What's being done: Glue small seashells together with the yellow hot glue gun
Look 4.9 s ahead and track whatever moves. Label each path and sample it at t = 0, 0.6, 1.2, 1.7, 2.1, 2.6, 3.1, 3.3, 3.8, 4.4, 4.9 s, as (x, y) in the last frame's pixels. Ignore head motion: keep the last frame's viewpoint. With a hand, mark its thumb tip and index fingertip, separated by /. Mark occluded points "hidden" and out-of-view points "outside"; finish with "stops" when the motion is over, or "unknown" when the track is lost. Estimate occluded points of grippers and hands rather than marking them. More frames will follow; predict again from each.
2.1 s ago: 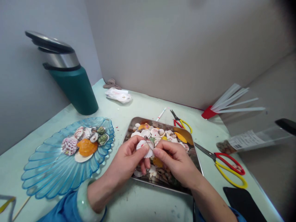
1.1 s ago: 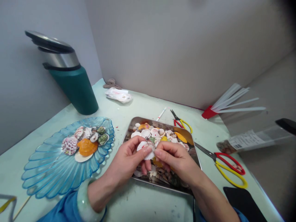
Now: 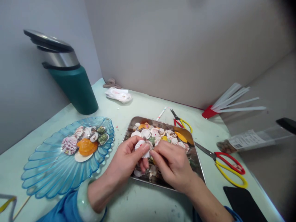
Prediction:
left hand: (153, 143)/(148, 150) (152, 143)/(149, 147) (152, 143)/(150, 145) (150, 143)/(150, 146) (150, 143)/(149, 147) (150, 141)/(149, 145) (153, 142)/(151, 139) (147, 138)/(148, 138) (147, 137)/(149, 143) (152, 143)/(150, 138) (152, 143)/(151, 142)
right hand: (153, 152)/(156, 164) (150, 153)/(154, 163) (148, 156)/(154, 162) (153, 152)/(155, 163) (153, 151)/(161, 165) (152, 149)/(160, 162) (154, 147)/(157, 154) (155, 148)/(157, 154) (153, 150)/(156, 154) (154, 146)/(155, 150) (155, 147)/(158, 155)

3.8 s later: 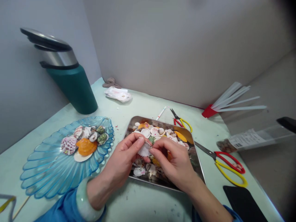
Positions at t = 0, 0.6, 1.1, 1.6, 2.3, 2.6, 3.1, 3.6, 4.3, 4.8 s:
left hand: (147, 137)/(148, 143) (151, 143)/(150, 138) (151, 143)/(150, 142) (151, 144)/(152, 144) (151, 144)/(152, 145) (151, 144)/(151, 146) (151, 144)/(151, 146) (150, 142)/(152, 145) (150, 142)/(151, 146) (152, 144)/(153, 146)
right hand: (153, 150)/(155, 154) (154, 146)/(155, 150) (154, 147)/(157, 155) (155, 146)/(161, 158) (155, 146)/(161, 159) (154, 146)/(161, 159) (154, 146)/(161, 159) (153, 146)/(163, 160) stops

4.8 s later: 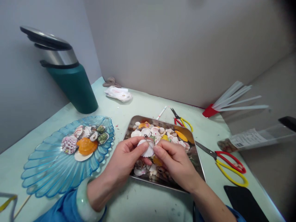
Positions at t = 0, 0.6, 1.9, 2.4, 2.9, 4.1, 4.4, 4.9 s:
left hand: (153, 143)/(154, 146) (153, 143)/(154, 146) (153, 145)/(155, 147) (153, 144)/(155, 146) (152, 143)/(153, 144) (153, 142)/(151, 144) (152, 143)/(150, 147) (153, 143)/(148, 148)
right hand: (155, 145)/(164, 161) (162, 144)/(166, 158) (157, 145)/(161, 161) (154, 146)/(160, 160) (155, 146)/(158, 159) (155, 145)/(162, 159) (154, 146)/(165, 162) (154, 147)/(165, 163)

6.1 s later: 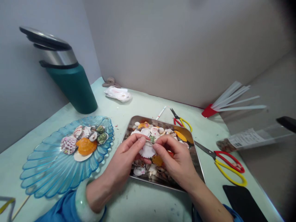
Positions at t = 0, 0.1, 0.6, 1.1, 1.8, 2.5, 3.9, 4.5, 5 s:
white scallop shell with metal clip: (147, 150) (148, 151) (149, 154) (150, 150) (144, 147) (145, 146) (144, 147) (144, 147) (141, 145)
left hand: (148, 138)/(150, 141) (148, 138)/(150, 143) (149, 141)/(147, 148) (156, 147)/(153, 142) (152, 143)/(149, 149) (151, 142)/(149, 145) (153, 143)/(150, 145) (152, 143)/(149, 145) (148, 140)/(147, 142)
right hand: (155, 145)/(157, 151) (156, 144)/(157, 151) (157, 143)/(158, 151) (159, 142)/(160, 150) (155, 145)/(156, 152) (156, 145)/(157, 153) (156, 145)/(160, 156) (154, 147)/(157, 158) (176, 133)/(167, 148)

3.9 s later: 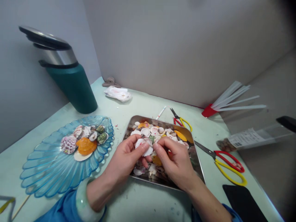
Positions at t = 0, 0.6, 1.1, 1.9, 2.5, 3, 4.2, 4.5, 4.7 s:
white scallop shell with metal clip: (144, 147) (144, 147) (141, 144) (139, 139) (147, 144) (148, 147) stops
yellow hot glue gun: (157, 160) (157, 160) (157, 160) (186, 149) (191, 158) (187, 161) stops
left hand: (153, 142)/(150, 144) (152, 143)/(149, 145) (148, 140)/(147, 142) (144, 135)/(143, 138) (150, 140)/(147, 145) (153, 144)/(149, 148) stops
right hand: (155, 144)/(160, 155) (154, 146)/(157, 158) (176, 133)/(167, 148) (185, 155)/(182, 142) (182, 168)/(178, 171) (177, 170)/(174, 165) (174, 174)/(171, 162) (175, 173)/(172, 161) (173, 173)/(172, 164)

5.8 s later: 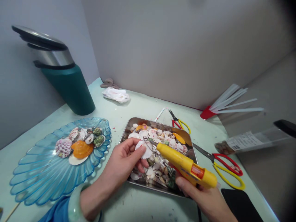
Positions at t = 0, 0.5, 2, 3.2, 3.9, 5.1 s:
right hand: (172, 175)/(172, 166) (172, 177)/(171, 171) (171, 175)/(170, 167) (173, 174)/(172, 170) (173, 175)/(174, 177) (171, 178)/(168, 167)

